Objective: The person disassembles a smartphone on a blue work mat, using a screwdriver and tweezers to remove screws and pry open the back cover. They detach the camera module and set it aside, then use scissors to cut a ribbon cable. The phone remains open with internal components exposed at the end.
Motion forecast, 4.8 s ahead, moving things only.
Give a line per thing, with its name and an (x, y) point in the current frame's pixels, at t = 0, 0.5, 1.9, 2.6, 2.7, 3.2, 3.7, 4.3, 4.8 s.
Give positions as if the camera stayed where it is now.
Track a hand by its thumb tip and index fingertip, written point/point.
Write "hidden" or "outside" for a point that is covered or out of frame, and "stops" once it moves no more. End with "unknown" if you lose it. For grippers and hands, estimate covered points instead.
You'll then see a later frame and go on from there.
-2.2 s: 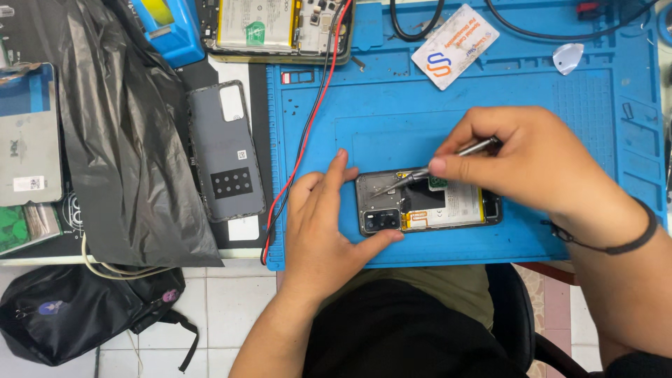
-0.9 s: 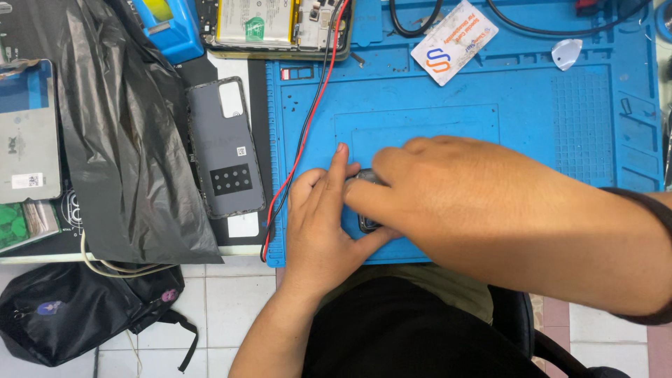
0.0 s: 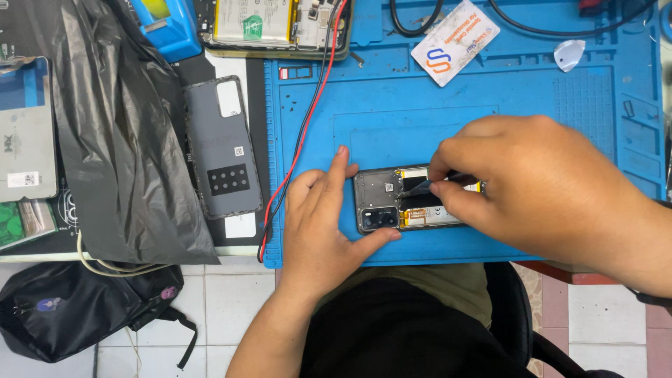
silver precision screwdriver: (436, 184) hidden (449, 171) (450, 180) (433, 186) (430, 183) (397, 189) hidden hidden
left hand: (397, 240)/(339, 147) (395, 240)/(338, 146) (396, 238)/(372, 177) (397, 237)/(368, 169) (396, 236)/(367, 168) (397, 238)/(364, 167) (395, 239)/(359, 159) (383, 226)/(345, 152) (391, 233)/(345, 151)
right hand: (441, 193)/(444, 178) (432, 223)/(440, 201) (453, 159)/(454, 167) (452, 174)/(454, 176) (436, 179)/(439, 181) (431, 186)/(437, 177) (397, 200)/(410, 180) (378, 229)/(350, 201) (398, 220)/(353, 181)

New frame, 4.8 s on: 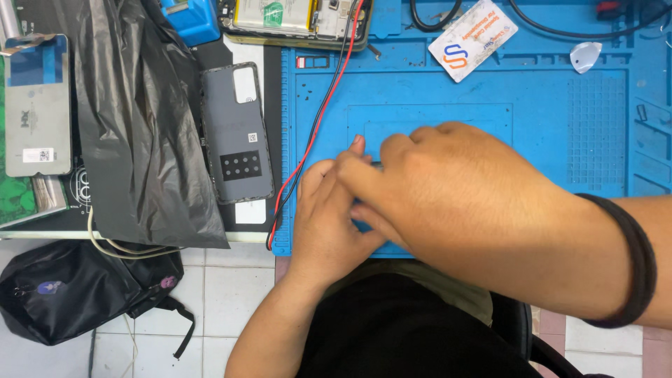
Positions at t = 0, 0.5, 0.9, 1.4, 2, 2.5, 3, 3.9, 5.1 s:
silver precision screwdriver: hidden (447, 171) (440, 175) (436, 193) hidden hidden hidden hidden hidden
left hand: (401, 226)/(359, 141) (404, 232)/(363, 144) (405, 232)/(364, 144) (404, 235)/(363, 142) (383, 212)/(345, 131) (392, 216)/(341, 132) (392, 225)/(345, 133) (399, 233)/(352, 134) (385, 231)/(360, 141)
right hand: (411, 210)/(368, 170) (442, 174)/(438, 164) (446, 183)/(439, 170) (447, 203)/(441, 185) (410, 237)/(415, 224) (414, 238)/(392, 215) (416, 230)/(398, 213) (417, 228)/(402, 222) (421, 246)/(425, 232)

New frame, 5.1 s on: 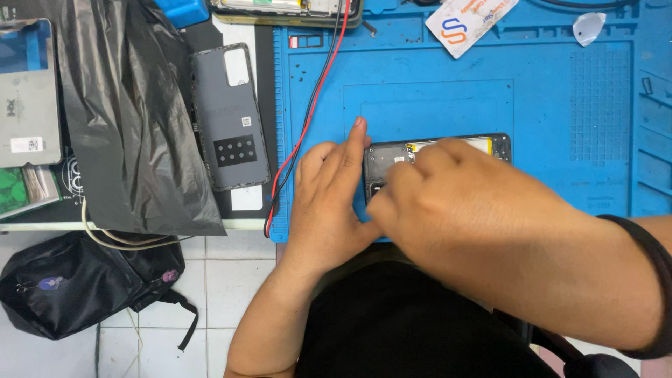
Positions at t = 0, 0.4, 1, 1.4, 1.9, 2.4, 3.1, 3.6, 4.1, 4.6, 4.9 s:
left hand: (384, 215)/(357, 121) (379, 204)/(358, 120) (388, 205)/(359, 118) (383, 211)/(358, 122) (396, 215)/(360, 121) (403, 222)/(362, 124) (400, 220)/(361, 122) (402, 212)/(378, 142) (403, 214)/(380, 145) stops
right hand: (421, 227)/(425, 213) (424, 229)/(401, 207) (410, 226)/(380, 202) (418, 232)/(395, 201) (448, 231)/(432, 213) (471, 219)/(473, 197) (449, 235)/(470, 219) (488, 228)/(452, 201) (454, 221)/(439, 191) (453, 224)/(453, 198) (446, 228)/(454, 207)

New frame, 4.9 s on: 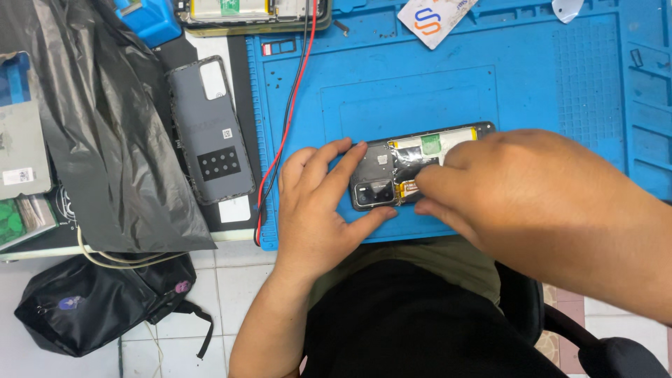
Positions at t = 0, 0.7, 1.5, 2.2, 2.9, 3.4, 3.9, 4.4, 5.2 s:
silver precision screwdriver: hidden (561, 184) (517, 183) (537, 180) (522, 184) (571, 179) (535, 189) (534, 180) (553, 184)
right hand: (432, 224)/(439, 202) (565, 192)/(581, 175) (518, 201)/(570, 188) (547, 200)/(533, 161) (534, 219)/(522, 168) (579, 198)/(583, 177) (544, 216)/(585, 204) (547, 213)/(528, 157) (566, 208)/(551, 176)

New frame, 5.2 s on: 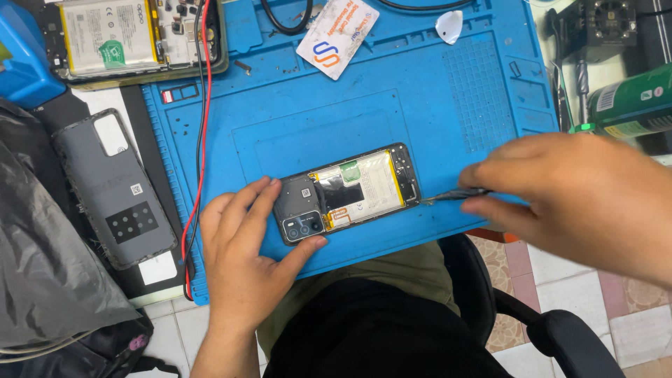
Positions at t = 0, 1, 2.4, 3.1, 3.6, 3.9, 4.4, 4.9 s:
silver precision screwdriver: (464, 193) (487, 161) (443, 171) (468, 147) (431, 159) (421, 160) (420, 164) (484, 146)
right hand: (477, 214)/(462, 186) (489, 166)/(497, 153) (462, 182)/(442, 157) (471, 157)/(474, 140) (455, 187)/(473, 152) (457, 152)/(438, 122) (455, 157)/(451, 128) (490, 152)/(486, 142)

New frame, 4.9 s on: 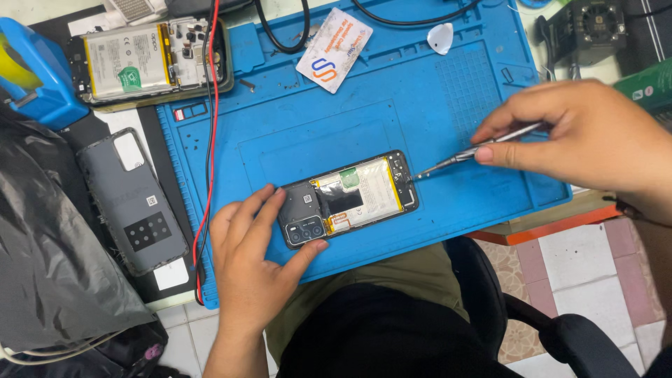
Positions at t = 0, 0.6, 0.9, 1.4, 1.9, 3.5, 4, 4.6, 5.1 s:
silver precision screwdriver: (478, 150) (467, 167) (465, 158) (472, 159) (470, 160) (462, 160) (469, 146) (422, 155) (422, 152)
right hand: (482, 156)/(480, 146) (465, 151)/(470, 167) (473, 151)/(479, 164) (474, 150)/(480, 166) (471, 151)/(479, 168) (467, 152)/(474, 168) (472, 150)/(498, 142) (432, 170)/(463, 144) (432, 163)/(420, 123)

